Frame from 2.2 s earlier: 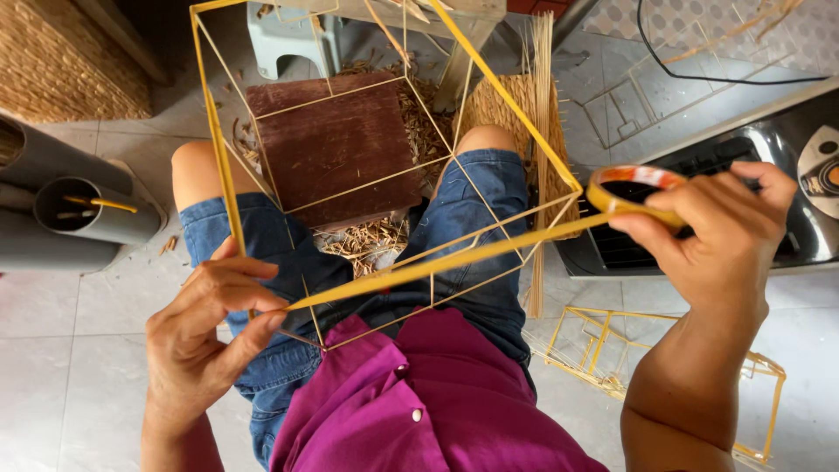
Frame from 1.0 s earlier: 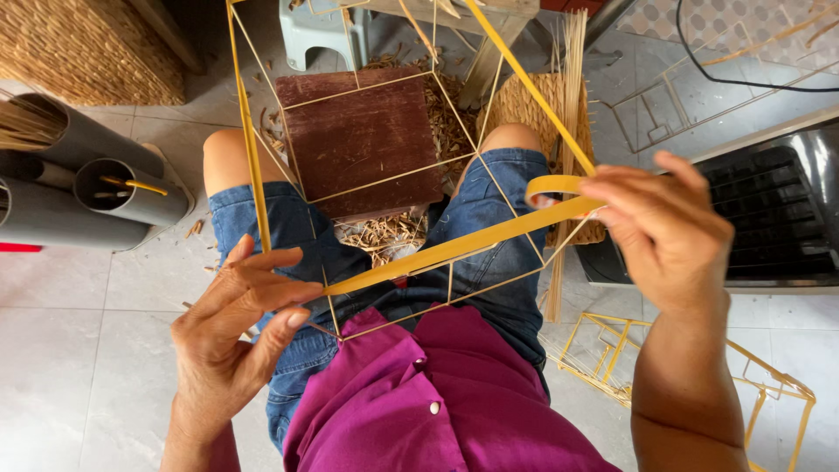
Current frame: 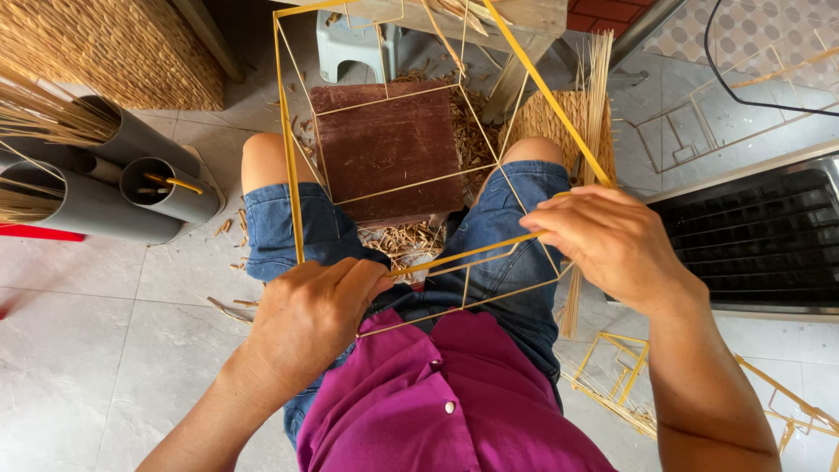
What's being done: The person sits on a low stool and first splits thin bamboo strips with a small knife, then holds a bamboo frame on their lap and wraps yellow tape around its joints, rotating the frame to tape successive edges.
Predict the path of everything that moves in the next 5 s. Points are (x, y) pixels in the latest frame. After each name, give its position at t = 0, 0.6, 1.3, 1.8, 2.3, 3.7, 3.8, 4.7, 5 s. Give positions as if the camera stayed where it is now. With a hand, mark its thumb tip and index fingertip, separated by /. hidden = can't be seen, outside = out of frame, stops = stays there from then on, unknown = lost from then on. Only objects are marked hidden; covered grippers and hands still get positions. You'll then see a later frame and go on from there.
box-shaped wire frame: (430, 157) (428, 157) (432, 160) (434, 157) (437, 152) (449, 132) (439, 137) (424, 154) (428, 151)
roll of yellow tape: (595, 209) (595, 209) (595, 209) (595, 209) (595, 209) (482, 197) (456, 205) (645, 130) (661, 138)
left hand: (389, 282)/(368, 283) (409, 273)/(397, 268) (418, 263)/(393, 270) (418, 268)/(403, 266) (453, 271)/(466, 233) (404, 201)/(407, 244) (373, 210)/(385, 249) (354, 222)/(344, 230) (343, 232)/(335, 235)
right hand: (533, 242)/(527, 222) (426, 266)/(424, 247) (432, 261)/(425, 235) (514, 241)/(524, 221) (515, 265)/(523, 225) (519, 195)/(526, 177) (493, 203)/(494, 183) (646, 165)/(673, 118) (647, 166)/(701, 140)

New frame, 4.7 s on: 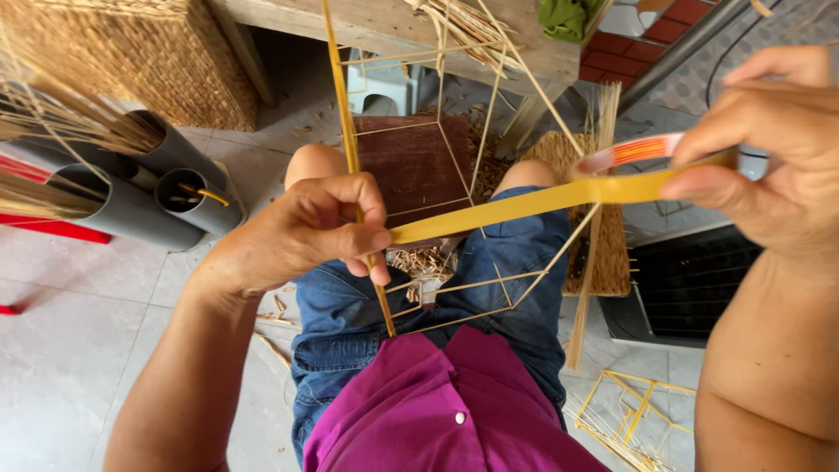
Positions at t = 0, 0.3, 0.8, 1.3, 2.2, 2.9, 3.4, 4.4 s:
roll of yellow tape: (652, 168) (668, 177) (732, 168) (735, 184) (656, 202) (619, 185) (572, 180) hidden
left hand: (385, 234)/(375, 241) (373, 243)/(366, 245) (373, 223)/(378, 242) (381, 231)/(373, 247) (364, 261)/(344, 257) (368, 248)/(365, 220) (389, 245)/(382, 219) (420, 236)/(379, 242)
right hand: (653, 197)/(677, 159) (654, 201)/(703, 182) (753, 165)/(754, 148) (749, 170)/(752, 171) (637, 203)/(675, 199) (599, 197)/(587, 191) (535, 215)/(545, 189) (515, 220)/(499, 190)

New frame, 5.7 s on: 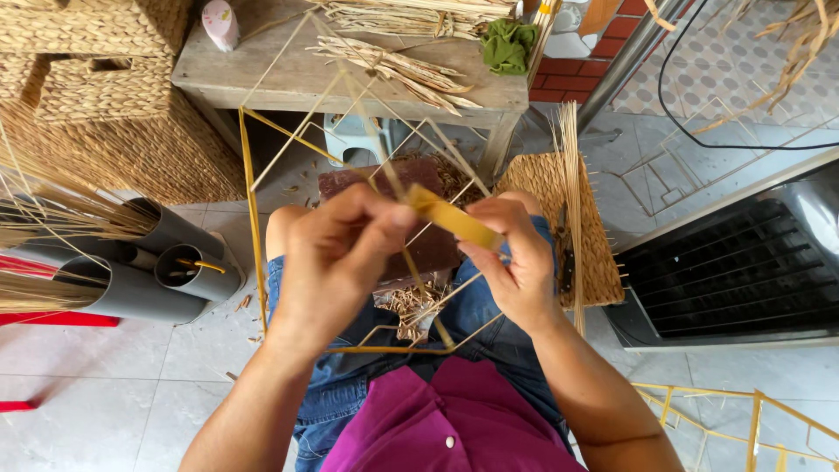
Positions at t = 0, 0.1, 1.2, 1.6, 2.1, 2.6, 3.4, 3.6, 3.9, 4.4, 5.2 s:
box-shaped wire frame: (380, 197) (399, 196) (402, 226) (399, 226) (410, 233) (406, 238) (406, 230) (409, 225) (413, 221) (413, 225) (411, 228)
roll of yellow tape: (455, 219) (421, 227) (379, 287) (473, 281) (642, 266) (607, 267) (512, 259) (504, 267) stops
left hand: (405, 217)/(404, 231) (353, 222)/(355, 253) (341, 300)/(346, 302) (341, 321)/(332, 328) (303, 329)/(292, 329) (283, 321)/(278, 324) (300, 312)/(312, 298) (314, 302)/(311, 287) (376, 288)/(365, 289) (378, 298)/(371, 292) (418, 325)/(407, 324)
right hand: (462, 244)/(471, 222) (437, 250)/(448, 228) (420, 285)/(424, 268) (503, 297)/(507, 272) (644, 287)/(676, 267) (592, 275)/(617, 268) (522, 269)/(510, 253) (463, 281)/(455, 264) (392, 293)/(388, 273) (491, 284)/(479, 262) (478, 305)/(454, 279)

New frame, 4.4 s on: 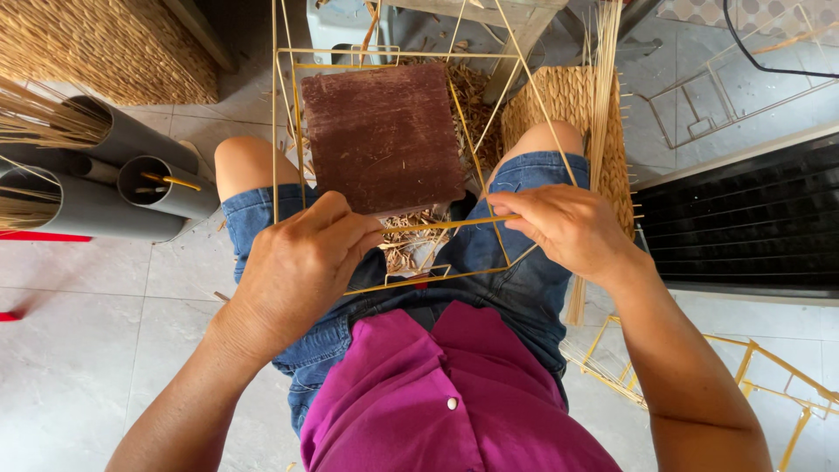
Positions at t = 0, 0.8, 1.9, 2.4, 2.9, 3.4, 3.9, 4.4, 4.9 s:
box-shaped wire frame: (419, 151) (416, 154) (403, 154) (404, 175) (402, 164) (401, 152) (399, 137) (411, 144) (401, 141)
single dried straw strip: (368, 33) (368, 33) (368, 33) (371, 34) outside outside outside stops
left hand: (376, 239)/(367, 231) (420, 269)/(408, 269) (425, 311)/(395, 310) (418, 319)/(394, 321) unknown
right hand: (504, 224)/(493, 199) (487, 246)/(464, 218) (556, 29)/(537, 23) outside outside outside (599, 147)/(583, 143) (440, 246)/(426, 216) (547, 251)/(553, 210)

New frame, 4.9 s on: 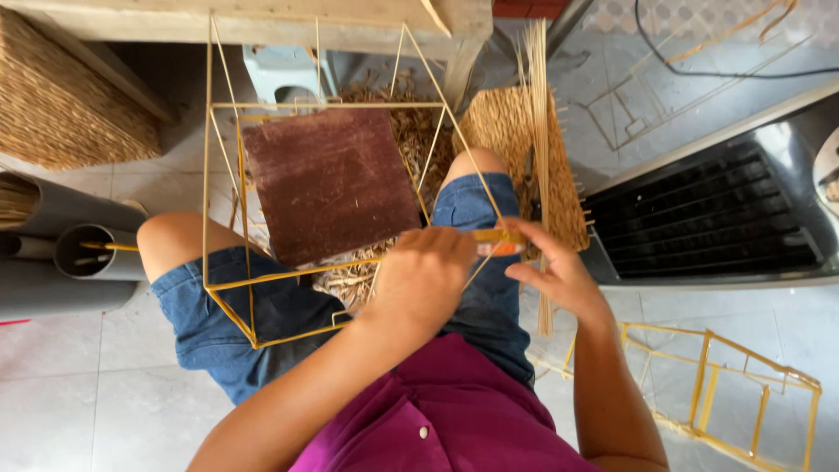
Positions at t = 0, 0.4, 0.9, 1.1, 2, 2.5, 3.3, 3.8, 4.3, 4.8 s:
box-shaped wire frame: (347, 184) (309, 182) (286, 190) (271, 190) (292, 249) (355, 264) (379, 206) (375, 208) (366, 220) (361, 219)
roll of yellow tape: (494, 243) (488, 224) (405, 173) (411, 118) (402, 333) (384, 301) (252, 316) (426, 285) (665, 145) (621, 141)
left hand: (455, 261)/(460, 246) (437, 236)/(445, 228) (383, 180)/(389, 170) (362, 170)/(369, 150) (375, 424)/(330, 378) (327, 361)/(284, 325) (221, 312)/(222, 291) (234, 310)/(225, 297) (192, 320)/(182, 319) (175, 329)/(166, 325)
right hand: (508, 270)/(508, 229) (497, 238)/(495, 227) (401, 147)/(394, 130) (406, 100)/(406, 62) (401, 260)/(394, 233) (404, 245)/(415, 233) (298, 319)/(302, 291) (490, 360)/(476, 295) (646, 173)/(683, 169) (607, 158)/(635, 161)

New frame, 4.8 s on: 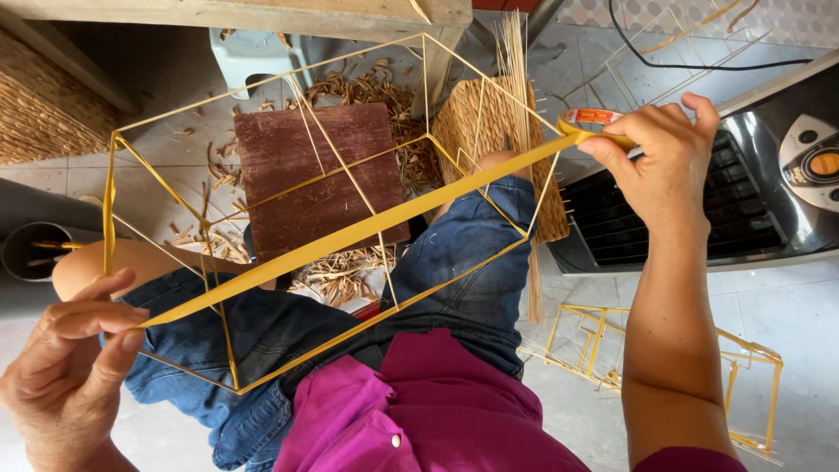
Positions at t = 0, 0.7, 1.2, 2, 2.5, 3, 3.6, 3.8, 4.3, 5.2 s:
box-shaped wire frame: (341, 210) (341, 207) (344, 208) (350, 198) (340, 206) (337, 201) (338, 203) (335, 200) (329, 196) (320, 210)
roll of yellow tape: (600, 128) (562, 124) (580, 127) (580, 127) (580, 127) (580, 127) (580, 127) (571, 128) (563, 141) (546, 315)
left hand: (142, 330)/(131, 325) (145, 319)/(133, 314) (185, 299)/(176, 287) (228, 283)/(207, 281) (264, 277)/(240, 260) (348, 227)/(349, 226) (391, 220)/(408, 179) (437, 205)/(455, 163) (533, 149)/(530, 142) (508, 383)/(472, 344)
right hand: (586, 146)/(613, 149) (567, 136)/(566, 124) (368, 219)/(347, 199) (258, 278)/(240, 248) (460, 176)/(437, 144) (387, 194)/(373, 179) (486, 174)/(467, 125) (566, 145)/(570, 92) (556, 146)/(561, 127) (549, 256)/(530, 244)

